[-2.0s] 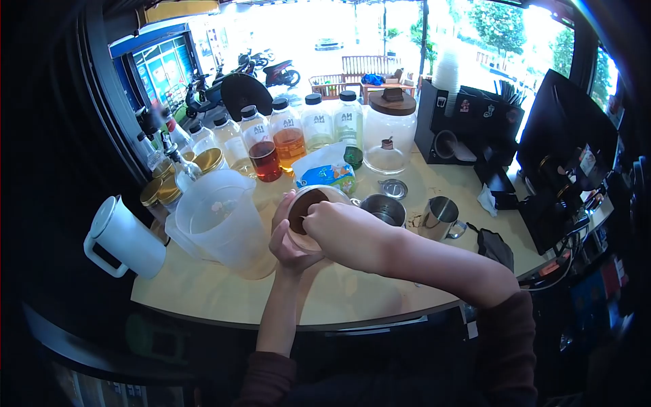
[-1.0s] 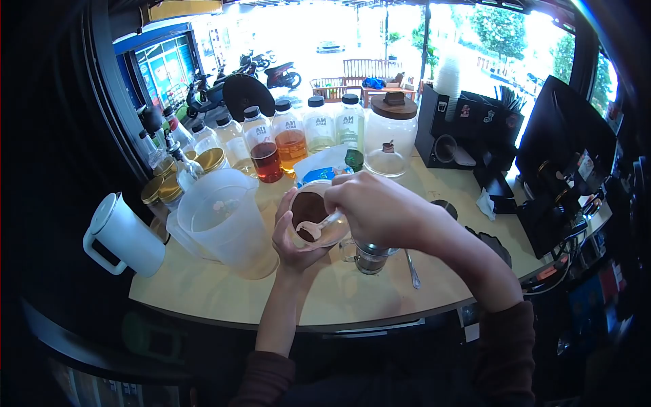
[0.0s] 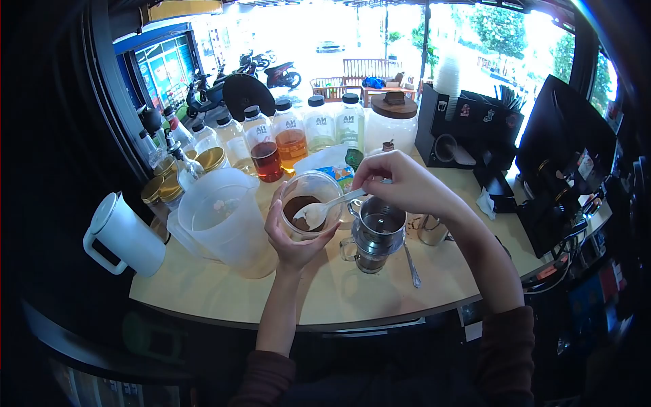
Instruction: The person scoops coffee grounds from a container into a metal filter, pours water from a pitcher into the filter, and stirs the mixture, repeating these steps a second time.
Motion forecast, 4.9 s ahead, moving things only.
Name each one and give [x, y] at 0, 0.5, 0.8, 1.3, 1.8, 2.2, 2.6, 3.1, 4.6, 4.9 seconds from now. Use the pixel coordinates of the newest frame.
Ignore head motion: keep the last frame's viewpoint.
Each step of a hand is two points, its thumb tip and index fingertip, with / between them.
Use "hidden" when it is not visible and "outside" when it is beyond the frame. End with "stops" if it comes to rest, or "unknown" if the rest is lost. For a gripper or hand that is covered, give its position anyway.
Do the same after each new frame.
white plastic spoon: [331, 205] [377, 183] [412, 190] [412, 203] [413, 199] [420, 205] [412, 196] [317, 190] hidden hidden
small steel pitcher: [432, 231] [432, 231] [432, 231] [432, 231] [432, 231] [432, 231] [432, 231] [432, 231] [443, 219] [453, 206]
left hand: [340, 223]/[278, 198] [330, 216]/[271, 188] [328, 214]/[267, 187] [327, 213]/[267, 186] [328, 213]/[266, 186] [327, 213]/[266, 186] [328, 214]/[267, 186] [332, 215]/[271, 182] [377, 246]/[352, 186] [371, 248]/[357, 197]
right hand: [368, 185]/[358, 187] [413, 174]/[409, 173] [445, 188]/[443, 187] [443, 200]/[443, 198] [447, 199]/[446, 197] [452, 206]/[452, 202] [446, 199]/[447, 195] [345, 191]/[336, 177] [455, 224]/[454, 230] [467, 203]/[471, 209]

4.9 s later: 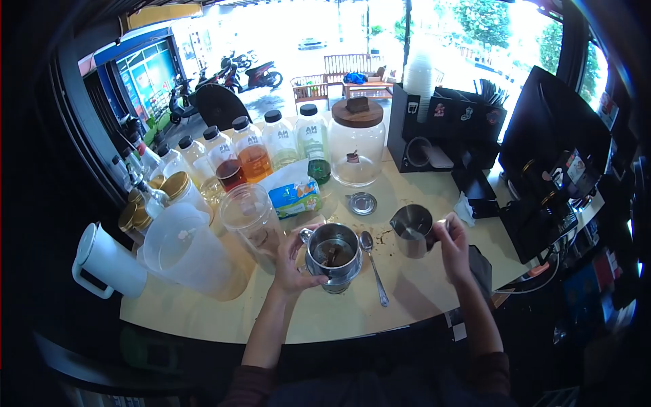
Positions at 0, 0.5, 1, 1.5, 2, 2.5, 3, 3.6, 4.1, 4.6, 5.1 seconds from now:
small steel pitcher: [414, 230] [375, 214] [360, 219] [356, 218] [355, 221] [357, 217] [364, 206] [355, 204] [360, 198] [357, 205] [363, 208]
left hand: [326, 276]/[312, 222] [329, 277]/[318, 228] [330, 278]/[321, 234] stops
right hand: [435, 220]/[439, 226] [393, 198]/[407, 190] [367, 203]/[386, 195] [362, 208]/[380, 198] [360, 213]/[381, 200] [363, 206]/[383, 194] [369, 196]/[387, 185] [363, 193]/[379, 184] [369, 186]/[384, 174] [364, 196]/[384, 183] [372, 197]/[390, 185]

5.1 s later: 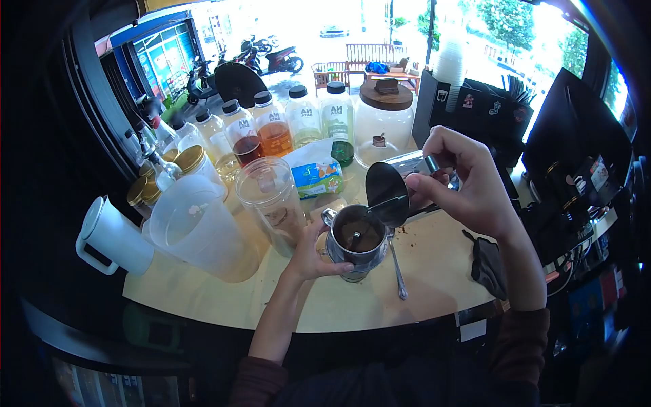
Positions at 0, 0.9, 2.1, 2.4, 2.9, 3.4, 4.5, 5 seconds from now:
small steel pitcher: [401, 187] [386, 186] [378, 190] [391, 186] [432, 209] [434, 223] stops
right hand: [411, 176]/[431, 164] [390, 182]/[416, 172] [381, 185]/[408, 174] [400, 178]/[417, 167] [445, 187]/[457, 190] [455, 214]/[458, 218] [402, 268]/[395, 269] [403, 268]/[405, 264]

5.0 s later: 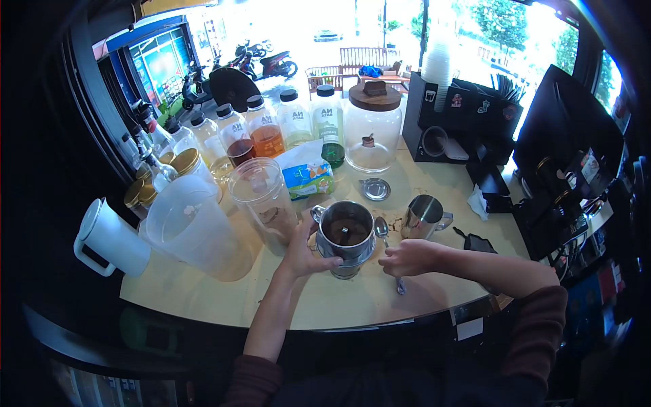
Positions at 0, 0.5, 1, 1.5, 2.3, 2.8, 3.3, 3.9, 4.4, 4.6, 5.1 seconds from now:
long metal spoon: [388, 247] [389, 248] [393, 248] [393, 251] [375, 222] [382, 227] [370, 232] [368, 238] [373, 241] [368, 249] [360, 247]
right hand: [393, 265]/[396, 261] [393, 262]/[392, 263] [397, 259]/[394, 260] [399, 269]/[397, 266] [383, 235]/[369, 221] [387, 230]/[377, 222] [372, 236]/[366, 228] [371, 242]/[366, 232] [376, 244]/[370, 235] [374, 256]/[368, 242] [370, 258]/[359, 243]

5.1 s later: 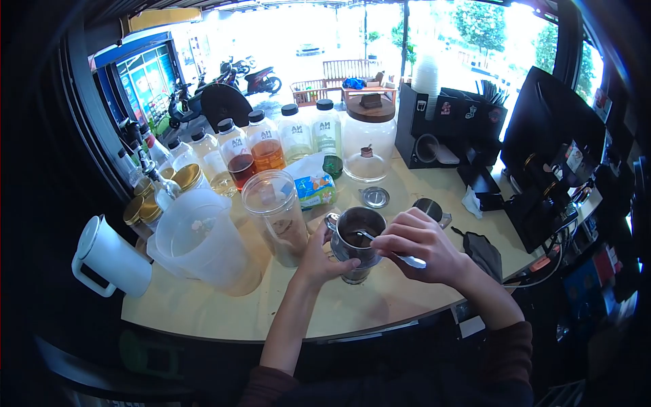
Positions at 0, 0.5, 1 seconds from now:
right hand: [387, 256]/[379, 243] [385, 246]/[379, 237] [386, 234]/[382, 231]

